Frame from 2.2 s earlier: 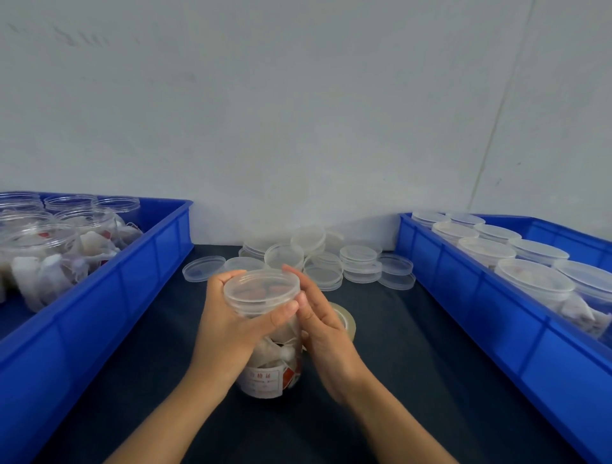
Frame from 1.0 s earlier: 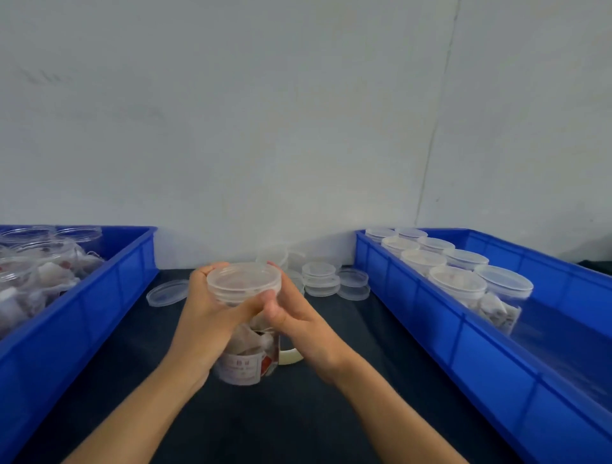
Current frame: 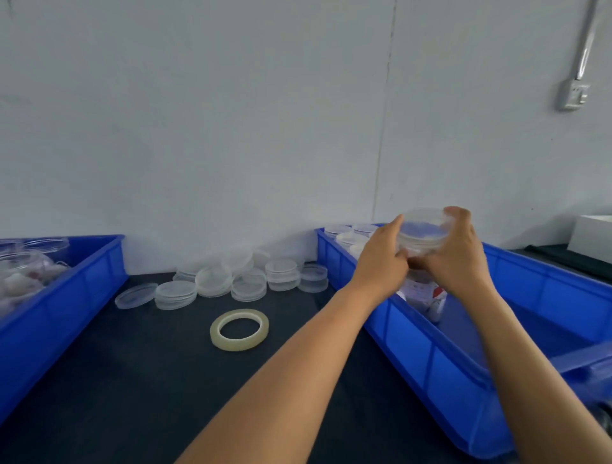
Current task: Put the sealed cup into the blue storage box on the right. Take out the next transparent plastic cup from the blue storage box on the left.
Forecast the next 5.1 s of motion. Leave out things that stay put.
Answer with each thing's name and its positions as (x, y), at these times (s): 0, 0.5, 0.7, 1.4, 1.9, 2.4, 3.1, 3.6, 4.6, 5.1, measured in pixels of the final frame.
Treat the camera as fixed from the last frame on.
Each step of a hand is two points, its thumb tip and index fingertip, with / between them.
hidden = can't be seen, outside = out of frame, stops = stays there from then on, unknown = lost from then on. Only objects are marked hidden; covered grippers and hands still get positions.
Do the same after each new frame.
clear plastic jar of tea bags with label: (424, 263) (421, 303) (421, 305) (413, 299) (413, 299) hidden hidden hidden hidden hidden
clear plastic jar of tea bags: outside outside outside outside outside outside outside (82, 228) (178, 320) (151, 319)
left hand: (398, 249)/(397, 214) (397, 298)/(396, 291) (396, 301)/(397, 291) (330, 276)/(333, 269) (85, 288)/(88, 295) outside outside (73, 232)/(49, 198) (194, 332)/(158, 303) (169, 320)/(121, 299)
right hand: (402, 251)/(443, 210) (404, 302)/(448, 283) (395, 296)/(425, 285) (334, 265)/(357, 253) (95, 277)/(108, 263) outside outside (69, 219)/(76, 203) (178, 303)/(174, 282) (167, 292)/(173, 272)

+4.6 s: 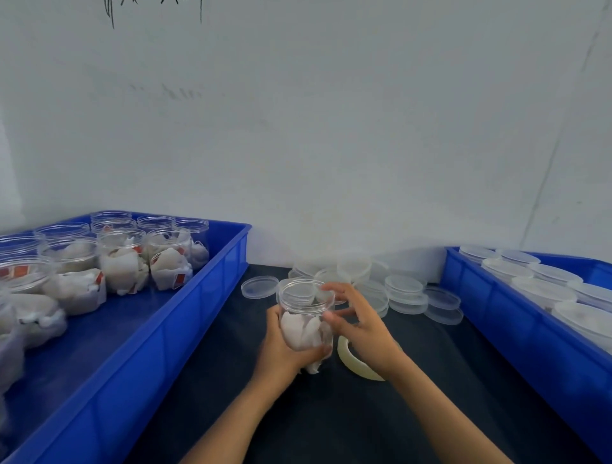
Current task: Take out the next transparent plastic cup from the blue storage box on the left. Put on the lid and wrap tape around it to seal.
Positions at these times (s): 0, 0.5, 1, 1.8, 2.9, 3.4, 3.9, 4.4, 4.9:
clear plastic jar of tea bags: (306, 325) (279, 315) (288, 316) (338, 336) (332, 335) (341, 333) (350, 331) (315, 336) (310, 328)
translucent round plastic lid: hidden hidden (306, 269) (376, 317) (375, 318) (388, 331) (394, 330) (315, 299) (309, 292)
roll of clear tape: (363, 359) (363, 359) (363, 359) (363, 359) (363, 359) (363, 359) (363, 359) (366, 352) (377, 352)
left hand: (332, 347)/(295, 305) (307, 327)/(265, 294) (312, 331)/(265, 304) (354, 376)/(334, 309) (341, 343)/(323, 311) (349, 361)/(322, 305) (360, 367)/(327, 299) (336, 357)/(300, 311) (329, 352)/(282, 300)
right hand: (321, 312)/(320, 288) (290, 290)/(295, 270) (290, 275)/(307, 263) (370, 320)/(372, 288) (372, 313)/(365, 280) (383, 306)/(362, 286) (395, 296)/(373, 297) (362, 345)/(362, 324) (357, 350)/(378, 375)

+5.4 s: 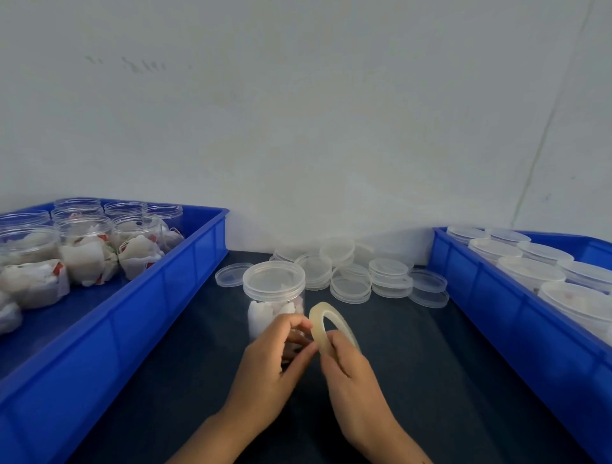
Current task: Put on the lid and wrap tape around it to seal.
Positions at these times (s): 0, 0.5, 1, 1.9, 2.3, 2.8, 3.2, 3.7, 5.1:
clear plastic jar of tea bags: (274, 311) (274, 311) (274, 311) (274, 311) (274, 311) (304, 317) (309, 340) (310, 341) (299, 346)
translucent round plastic lid: (274, 279) (274, 279) (274, 279) (274, 279) (274, 279) (309, 275) (325, 294) (324, 295) (311, 295)
roll of clear tape: (335, 332) (336, 341) (338, 342) (340, 331) (341, 327) (351, 342) (367, 356) (376, 364) (354, 350)
left hand: (318, 347)/(317, 325) (303, 349)/(306, 349) (298, 341)/(303, 346) (314, 344)/(308, 340) (302, 316)/(238, 261) (331, 341)/(285, 275) (332, 366)/(300, 266) (332, 369)/(297, 267) (328, 312)/(304, 284)
right hand: (322, 349)/(316, 360) (308, 360)/(307, 359) (307, 356)/(317, 368) (313, 339)/(303, 334) (328, 321)/(324, 332) (340, 314)/(336, 333) (342, 319)/(348, 343) (344, 311)/(349, 336) (342, 324)/(350, 351)

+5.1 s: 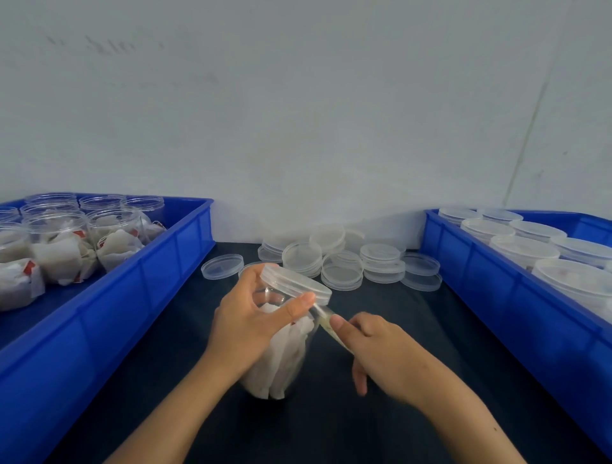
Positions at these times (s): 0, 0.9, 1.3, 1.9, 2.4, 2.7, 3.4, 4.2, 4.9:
clear plastic jar of tea bags: (284, 337) (280, 344) (280, 324) (273, 328) (285, 347) (286, 348) (277, 337) (285, 348) (281, 337)
translucent round plastic lid: (296, 283) (298, 291) (296, 286) (289, 284) (300, 292) (299, 294) (284, 288) (297, 294) (293, 284)
roll of clear tape: (342, 338) (340, 318) (322, 335) (337, 323) (348, 313) (347, 315) (330, 319) (349, 309) (342, 323)
left hand: (313, 300)/(289, 272) (309, 311)/(279, 273) (303, 301)/(276, 248) (319, 319)/(277, 265) (315, 321)/(290, 279) (309, 325)/(276, 276) (323, 324)/(271, 269) (314, 325)/(277, 275) (296, 302)/(287, 270)
right hand: (330, 312)/(340, 340) (327, 306)/(361, 338) (315, 313)/(346, 353) (318, 318)/(359, 353) (336, 313)/(364, 337) (330, 311)/(353, 339) (314, 313)/(321, 342) (337, 309)/(365, 337) (316, 312)/(343, 348)

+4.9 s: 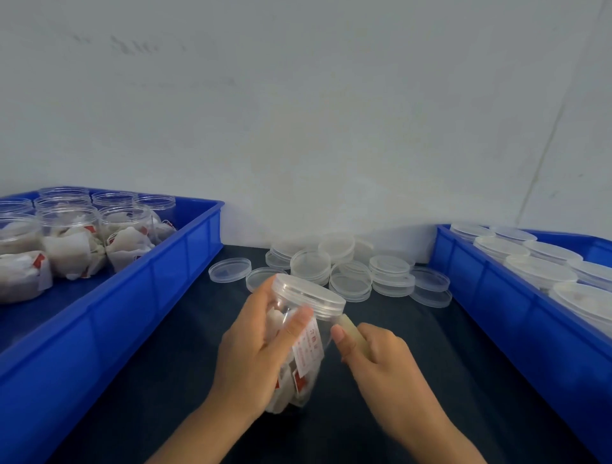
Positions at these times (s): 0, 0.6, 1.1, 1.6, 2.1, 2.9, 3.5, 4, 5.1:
clear plastic jar of tea bags: (297, 349) (293, 347) (293, 347) (289, 356) (296, 360) (291, 351) (296, 364) (302, 362) (287, 343)
translucent round plastic lid: (309, 295) (306, 295) (307, 296) (309, 300) (317, 304) (304, 298) (314, 305) (318, 304) (303, 293)
roll of clear tape: (356, 337) (355, 334) (349, 330) (358, 326) (360, 343) (349, 355) (367, 328) (368, 357) (353, 328)
left hand: (314, 313)/(303, 279) (330, 326)/(293, 287) (332, 329)/(292, 283) (317, 328)/(303, 293) (316, 336)/(303, 295) (334, 330)/(292, 283) (326, 332)/(316, 296) (316, 327)/(308, 292) (327, 331)/(294, 282)
right hand: (331, 324)/(354, 363) (337, 325)/(355, 354) (333, 325)/(346, 359) (355, 320)/(376, 350) (351, 325)/(377, 353) (337, 336)/(358, 382) (357, 330)/(381, 351) (349, 328)/(370, 365) (352, 327)/(378, 354)

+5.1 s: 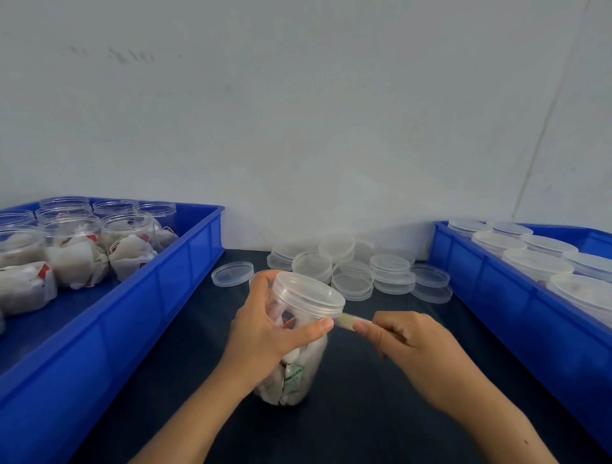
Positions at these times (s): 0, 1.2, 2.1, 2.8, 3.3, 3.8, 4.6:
clear plastic jar of tea bags: (295, 342) (297, 354) (294, 341) (297, 358) (296, 353) (292, 349) (304, 356)
translucent round plastic lid: (308, 294) (305, 303) (308, 295) (313, 304) (309, 300) (303, 301) (319, 302)
roll of clear tape: (359, 325) (350, 342) (350, 346) (358, 334) (352, 336) (346, 338) hidden
left hand: (333, 329)/(299, 283) (344, 342)/(286, 284) (338, 330)/(295, 284) (321, 336)/(304, 289) (340, 340)/(303, 278) (329, 332)/(303, 285) (337, 328)/(316, 285)
right hand: (358, 324)/(383, 350) (343, 323)/(357, 354) (348, 327)/(370, 368) (357, 325)/(373, 346) (344, 330)/(370, 358) (343, 324)/(358, 355) (348, 316)/(376, 347)

